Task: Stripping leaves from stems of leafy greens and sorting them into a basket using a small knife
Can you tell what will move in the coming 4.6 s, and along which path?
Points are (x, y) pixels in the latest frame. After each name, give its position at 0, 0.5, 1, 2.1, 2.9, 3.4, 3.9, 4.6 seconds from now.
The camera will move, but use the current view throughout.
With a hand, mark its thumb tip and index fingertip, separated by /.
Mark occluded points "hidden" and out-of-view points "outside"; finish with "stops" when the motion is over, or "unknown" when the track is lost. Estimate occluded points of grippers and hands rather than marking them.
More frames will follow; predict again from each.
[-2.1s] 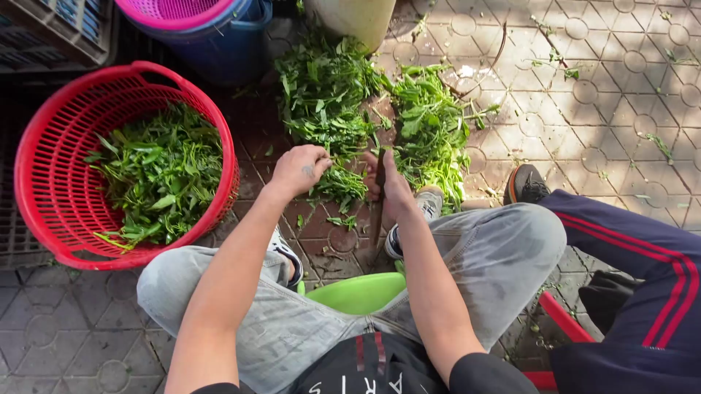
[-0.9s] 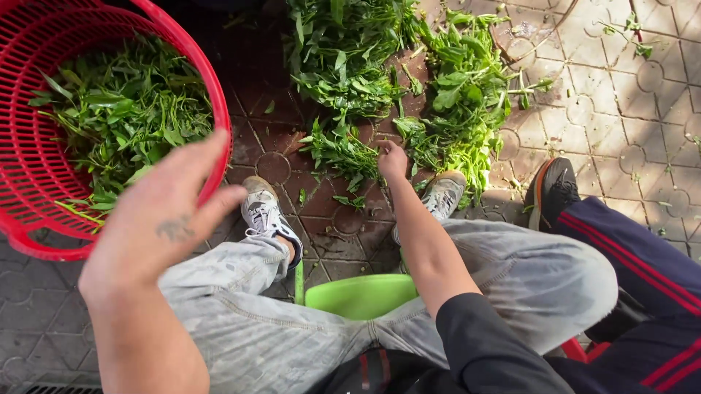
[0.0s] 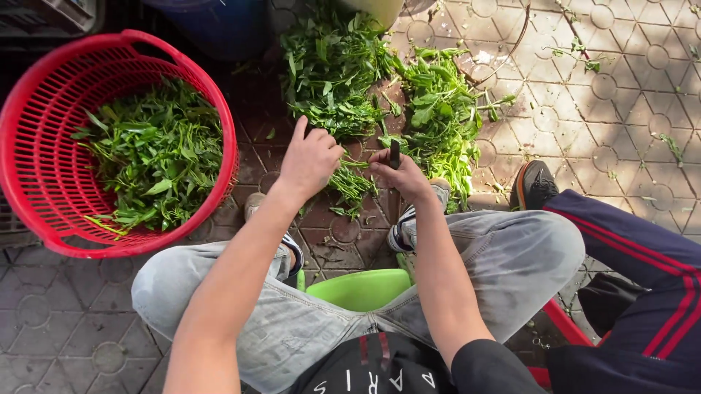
small knife with wooden handle: (394, 175) (385, 192) (381, 185) (382, 188) (390, 178) (395, 179) (411, 174) (385, 182)
leafy green sprig: (353, 163) (359, 149) (358, 161) hidden hidden hidden hidden hidden
leafy green sprig: hidden hidden hidden hidden (357, 155) (371, 140) (390, 136) (355, 136)
left hand: (339, 163)/(337, 154) (340, 153)/(338, 152) (349, 168)/(352, 170) (278, 169)/(273, 133) (358, 177)/(351, 137) (362, 194)/(347, 147) (355, 183)/(346, 188) (346, 152)/(342, 144)
right hand: (369, 166)/(369, 159) (407, 141)/(376, 150) (399, 137)/(388, 140) (367, 173)/(367, 172) (384, 147)/(379, 151) (401, 139)/(396, 143) (424, 134)/(417, 137) (393, 134)/(377, 141)

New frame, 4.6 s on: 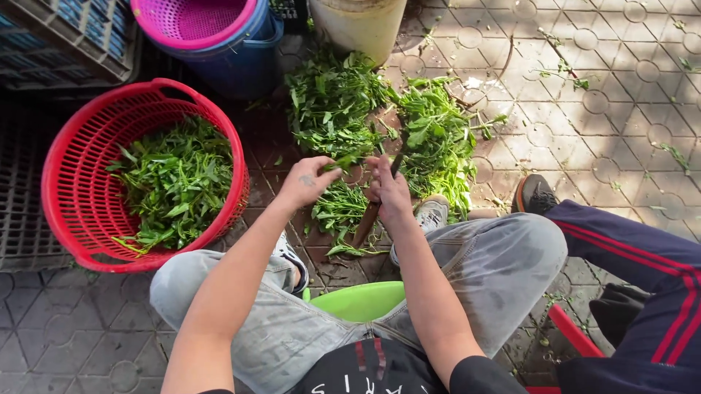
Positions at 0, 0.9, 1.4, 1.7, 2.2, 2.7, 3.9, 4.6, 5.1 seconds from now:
small knife with wooden handle: (378, 199) (401, 195) (393, 248) (392, 234) (388, 194) (386, 207) (403, 193) hidden hidden
leafy green sprig: (350, 159) (266, 148) hidden hidden hidden hidden hidden hidden hidden
leafy green sprig: (350, 251) (350, 251) (344, 248) (334, 219) (372, 166) (359, 163) hidden hidden hidden
left hand: (342, 174)/(340, 167) (272, 174)/(261, 154) (288, 195)/(278, 153) (317, 205)/(326, 194) (368, 194)/(376, 168) (351, 172)/(349, 174) (352, 228)/(344, 234) (228, 175)/(199, 149) (449, 241)/(324, 181)
right hand: (383, 155)/(370, 162) (394, 155)/(399, 150) (367, 252)/(366, 253) (349, 225)/(350, 222) (379, 176)/(381, 168) (394, 161)/(371, 166) (417, 155)/(416, 158) (365, 191)/(366, 193) (350, 221)/(354, 220)

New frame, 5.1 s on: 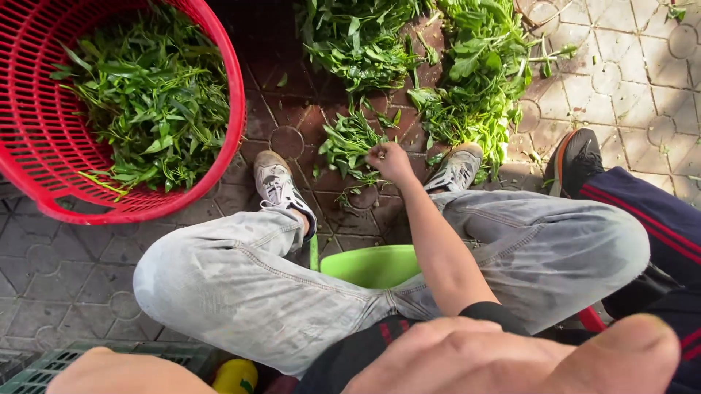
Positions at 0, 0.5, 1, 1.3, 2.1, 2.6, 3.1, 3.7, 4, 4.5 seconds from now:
small knife with wooden handle: hidden (416, 161) (423, 152) (415, 174) (399, 179) (412, 151) (420, 153) (394, 165) (397, 160) (429, 137)
leafy green sprig: (359, 160) (374, 125) (373, 118) (370, 108) hidden hidden hidden hidden hidden hidden
leafy green sprig: hidden hidden hidden hidden hidden (360, 134) (365, 127) (364, 87) (380, 98) (386, 118)
left hand: (564, 265)/(400, 167) (384, 116)/(390, 108) (360, 109)/(353, 117) (359, 119)/(361, 122) (240, 96)/(192, 35) (336, 127)/(334, 109) (346, 119)/(344, 120) (345, 95)/(341, 93) (370, 107)/(371, 110) (375, 119)/(385, 119)
right hand: (367, 159)/(370, 157) (393, 136)/(392, 132) (401, 117)/(397, 128) (414, 110)/(395, 129) (397, 147)/(398, 140) (392, 130)/(391, 126) (404, 121)/(404, 113) (403, 118)/(384, 123) (403, 104)/(396, 94) (404, 110)/(407, 90)

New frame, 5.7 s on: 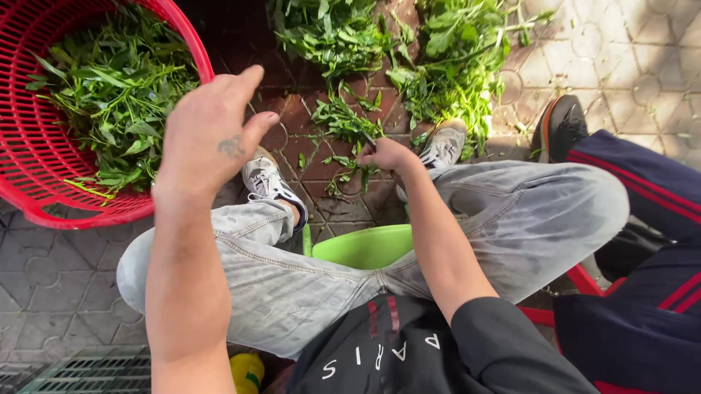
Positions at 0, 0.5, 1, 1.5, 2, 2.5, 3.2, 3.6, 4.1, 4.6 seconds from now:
small knife with wooden handle: (383, 159) (372, 149) (386, 149) (384, 147) (382, 145) (390, 132) (383, 152) (392, 145) (404, 155) (406, 146)
leafy green sprig: (348, 163) (343, 104) (350, 101) hidden hidden hidden hidden hidden hidden hidden
leafy green sprig: hidden hidden hidden hidden (353, 122) (353, 101) (354, 122) (363, 119) (356, 119) (230, 62)
left hand: (277, 119)/(264, 72) (345, 100)/(346, 99) (359, 103)/(354, 108) (216, 111)/(177, 56) (290, 131)/(280, 92) (338, 112)/(334, 113) (347, 127)/(347, 137) (354, 117)/(359, 125) (349, 108)/(355, 115) (218, 86)/(223, 81)
right hand: (358, 164)/(366, 163) (342, 130)/(347, 120) (385, 96)/(379, 87) (388, 137)/(394, 141) (361, 129)/(365, 129) (369, 106)/(373, 105) (418, 84)/(401, 93) (380, 103)/(378, 105) (413, 89)/(387, 102) (433, 96)/(427, 102)

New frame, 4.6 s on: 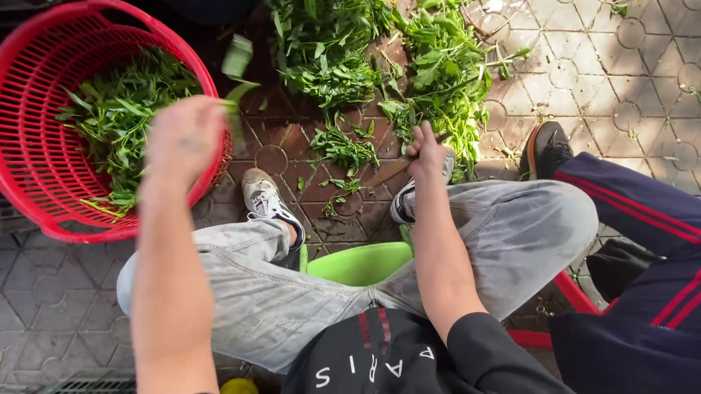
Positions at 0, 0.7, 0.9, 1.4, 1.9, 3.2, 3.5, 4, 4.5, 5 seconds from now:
small knife with wooden handle: (399, 166) (379, 161) (374, 160) (383, 173) (363, 168) (373, 166) (379, 168) (385, 174) (373, 178) (375, 159)
leafy green sprig: hidden hidden (343, 142) (342, 119) (343, 128) hidden hidden hidden hidden hidden
left hand: (225, 109)/(230, 105) (249, 142)/(236, 96) (275, 140)/(276, 109) (331, 135)/(330, 134) (336, 143)/(340, 140) (221, 155)/(208, 126) (279, 145)/(271, 118) (282, 174)/(278, 135) (276, 175)/(267, 125) (311, 146)/(309, 136)
right hand: (421, 120)/(417, 126) (351, 146)/(351, 148) (357, 143)/(359, 140) (387, 108)/(372, 121) (367, 118)/(365, 109) (353, 154)/(357, 148) (357, 144)/(359, 140) (358, 158)/(355, 146) (340, 161)/(340, 153) (351, 152)/(352, 144)

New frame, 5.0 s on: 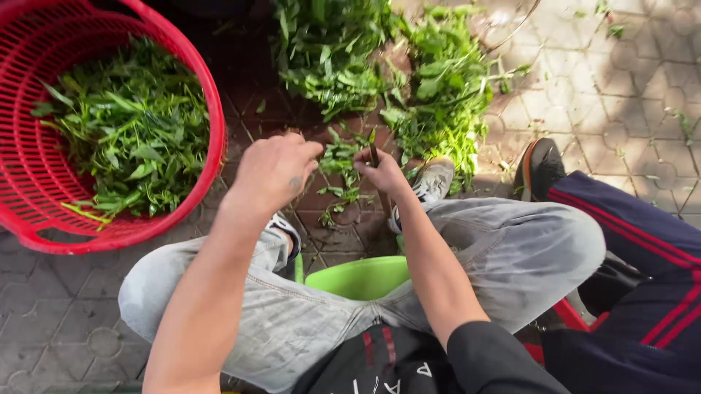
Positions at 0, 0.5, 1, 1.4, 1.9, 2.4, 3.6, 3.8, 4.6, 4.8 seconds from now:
small knife with wooden handle: (379, 175) (383, 178) (384, 209) (379, 199) (394, 192) (388, 181) (387, 187) (372, 189) (406, 180) (412, 172)
leafy green sprig: (346, 160) (359, 157) (345, 156) (349, 150) (365, 158) (364, 149) hidden hidden hidden hidden
left hand: (320, 165)/(318, 154) (352, 168)/(355, 165) (331, 157)/(337, 158) (343, 156)/(349, 160) (360, 157)/(359, 155) (349, 153)/(352, 154) (212, 125)/(183, 95) (340, 145)/(339, 136) (353, 153)/(352, 156) (188, 120)/(187, 129)
right hand: (354, 168)/(356, 159) (365, 153)/(369, 132) (375, 165)/(366, 154) (362, 144)/(360, 135) (417, 133)/(401, 149) (384, 144)/(384, 140) (382, 150)/(376, 139) (371, 149)/(365, 141) (434, 124)/(412, 118) (435, 129)/(419, 121)

